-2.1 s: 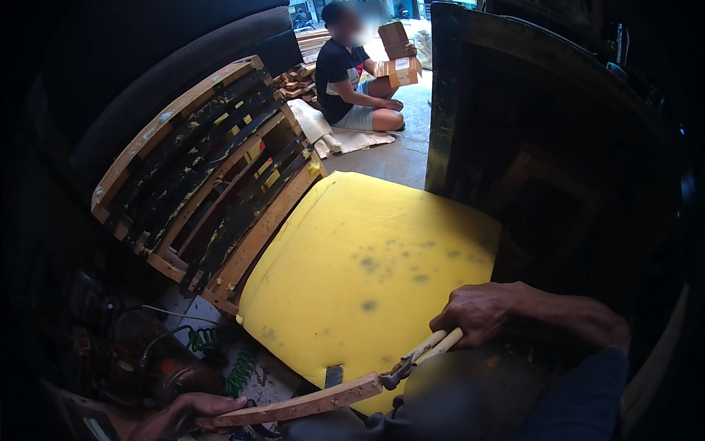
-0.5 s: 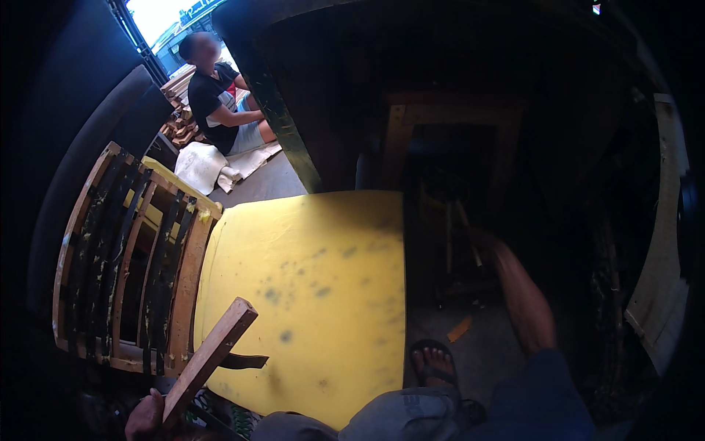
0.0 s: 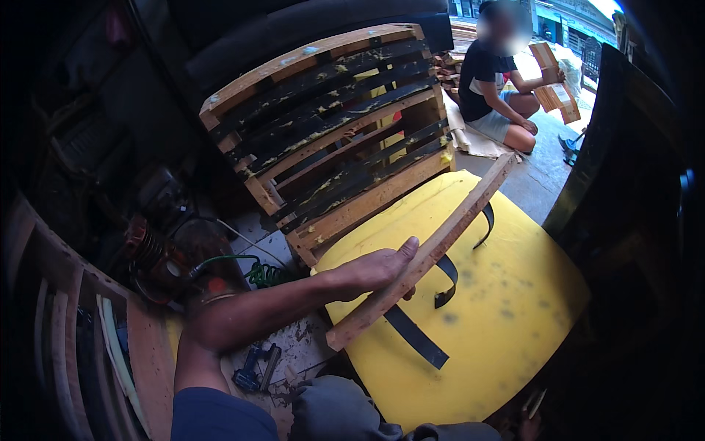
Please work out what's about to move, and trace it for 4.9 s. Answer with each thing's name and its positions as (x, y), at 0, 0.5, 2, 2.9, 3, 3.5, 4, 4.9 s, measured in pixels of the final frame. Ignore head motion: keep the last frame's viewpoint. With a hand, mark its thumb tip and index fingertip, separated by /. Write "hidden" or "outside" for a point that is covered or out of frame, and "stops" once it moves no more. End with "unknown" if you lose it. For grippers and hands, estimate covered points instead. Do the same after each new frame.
curved wooden slat with black straps: (432, 251) (372, 287) (372, 287) (368, 281) (368, 283) (377, 281) (380, 276) (385, 284)
pincers with pale yellow handles: (535, 404) (434, 222) (381, 244) (453, 288) stops
claw hammer with wooden handle: hidden hidden hidden (572, 374) (584, 354) (351, 252) (341, 261) (348, 261)
left hand: (409, 239)/(407, 271) (252, 211)/(270, 216) (298, 286)/(312, 295) (362, 319)/(350, 296) (364, 320)/(352, 297) (364, 325)/(358, 299) (367, 331)/(358, 300) (373, 328)/(367, 302)
right hand: (527, 404)/(538, 396) (445, 261)/(457, 244) (387, 275)/(393, 254) (564, 379)/(577, 370) (574, 349)/(592, 333) (299, 237)/(321, 229) (303, 240)/(318, 233) (312, 242)/(330, 231)

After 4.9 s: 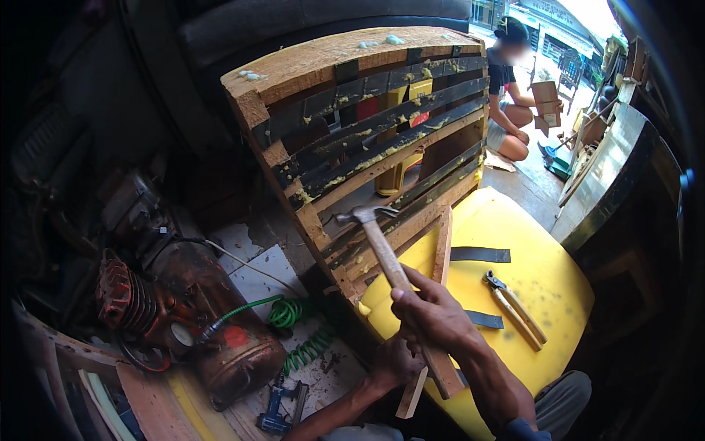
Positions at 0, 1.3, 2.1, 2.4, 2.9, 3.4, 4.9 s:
pincers with pale yellow handles: (513, 309) (513, 309) (559, 272) (410, 300) (282, 301) (264, 265) (260, 273)
claw hammer with wooden handle: (402, 292) (503, 296) (487, 317) stops
left hand: (428, 354)/(416, 329) (423, 350)/(419, 342) (358, 347)/(365, 332) (299, 336)/(324, 325) (294, 358)/(245, 319) (234, 306)/(225, 259) (234, 294)/(223, 266)
right hand: (392, 286)/(393, 264) (510, 310)/(523, 290) (526, 347)/(536, 353) (376, 339)/(382, 309) (285, 272)/(283, 260) (275, 238)/(275, 234) (278, 241)/(270, 231)

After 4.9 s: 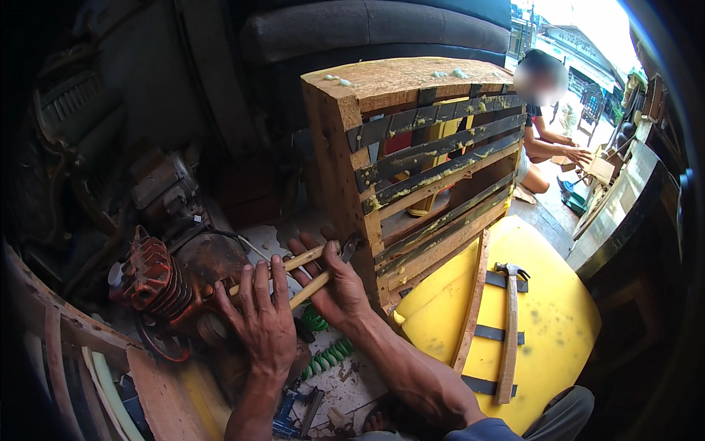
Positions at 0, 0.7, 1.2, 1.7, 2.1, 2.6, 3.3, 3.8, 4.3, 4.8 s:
pincers with pale yellow handles: (305, 273) (311, 278) (309, 287) (338, 298) (351, 293) (309, 277) (353, 292) (310, 270) (337, 289) (335, 302)
left hand: (279, 290)/(274, 260) (281, 292)/(281, 271) (279, 293)/(280, 296) (321, 329)/(316, 325) (350, 317)/(339, 318) (283, 299)/(280, 291) (361, 321)/(343, 319) (283, 294)/(279, 281) (339, 317)/(324, 310) (345, 338)/(335, 330)
right hand: (333, 243)/(322, 233) (345, 239)/(329, 239) (327, 233)/(326, 246) (327, 257)/(333, 267) (332, 268)/(337, 279) (334, 248)/(313, 251) (400, 339)/(395, 330) (477, 349)/(470, 336) (507, 345)/(501, 334) (519, 334)/(511, 324)

